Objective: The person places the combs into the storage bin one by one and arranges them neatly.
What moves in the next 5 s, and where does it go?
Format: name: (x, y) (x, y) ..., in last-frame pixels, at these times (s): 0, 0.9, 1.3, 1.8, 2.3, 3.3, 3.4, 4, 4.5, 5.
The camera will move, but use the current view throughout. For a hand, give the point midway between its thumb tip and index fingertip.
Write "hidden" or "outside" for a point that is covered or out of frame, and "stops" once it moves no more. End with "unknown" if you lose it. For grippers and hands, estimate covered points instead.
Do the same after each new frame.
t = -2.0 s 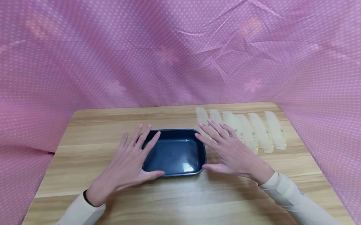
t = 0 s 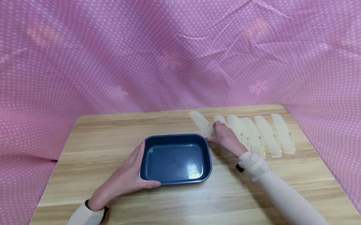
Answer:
cream plastic comb: (204, 127) (204, 127) (205, 121) (194, 126) (181, 143) (176, 169) (176, 169) (174, 172) stops
right hand: (208, 133) (210, 134) (212, 127) (205, 131) (195, 144) (185, 159) (185, 160) (183, 164) (182, 162) (196, 145)

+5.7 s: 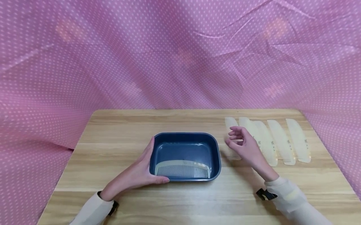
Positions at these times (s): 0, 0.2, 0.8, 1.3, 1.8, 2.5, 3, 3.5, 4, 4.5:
cream plastic comb: (232, 134) (232, 134) (233, 137) (227, 134) (222, 129) (220, 132) (215, 130) (201, 139) (190, 149) (183, 161)
right hand: (225, 134) (228, 136) (233, 139) (230, 142) (230, 137) (228, 135) (224, 134) (212, 141) (202, 147) (193, 155)

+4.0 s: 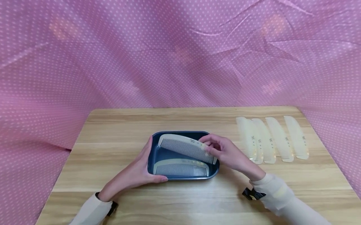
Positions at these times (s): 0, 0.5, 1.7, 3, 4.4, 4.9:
cream plastic comb: (188, 148) (181, 160) (181, 167) stops
right hand: (200, 146) (191, 154) (191, 162) (202, 149) (243, 140) (244, 140)

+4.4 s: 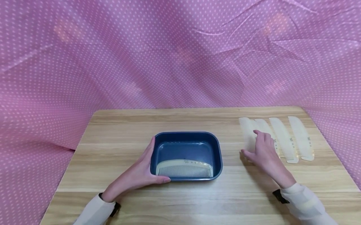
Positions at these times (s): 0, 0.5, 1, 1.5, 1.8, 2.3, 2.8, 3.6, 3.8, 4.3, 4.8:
cream plastic comb: (249, 136) (249, 136) (246, 134) (245, 133) (241, 132) (233, 132) (223, 135) (201, 146) (198, 149) (188, 153) (184, 158)
right hand: (246, 140) (248, 140) (248, 139) (249, 134) (246, 134) (242, 134) (233, 137) (214, 145) (209, 147) (201, 149) (194, 153)

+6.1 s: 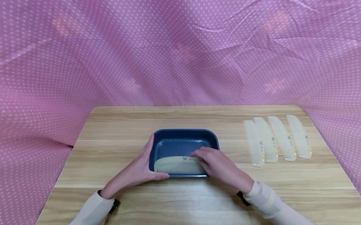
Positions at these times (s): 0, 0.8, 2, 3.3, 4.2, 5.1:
right hand: (191, 159) (190, 160) (199, 156) (239, 137) (252, 144) (255, 141)

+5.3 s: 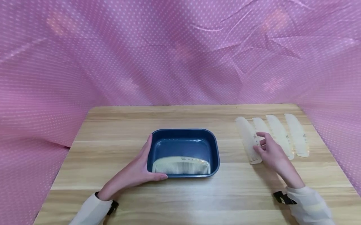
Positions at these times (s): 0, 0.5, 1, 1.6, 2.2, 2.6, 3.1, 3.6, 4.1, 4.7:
cream plastic comb: (249, 139) (244, 135) (239, 133) (228, 137) (211, 145) (199, 150) (189, 153) (185, 158) (184, 162) (183, 166)
right hand: (252, 139) (249, 136) (245, 134) (235, 136) (219, 141) (209, 146) (198, 148) (194, 152) (192, 154) (190, 159)

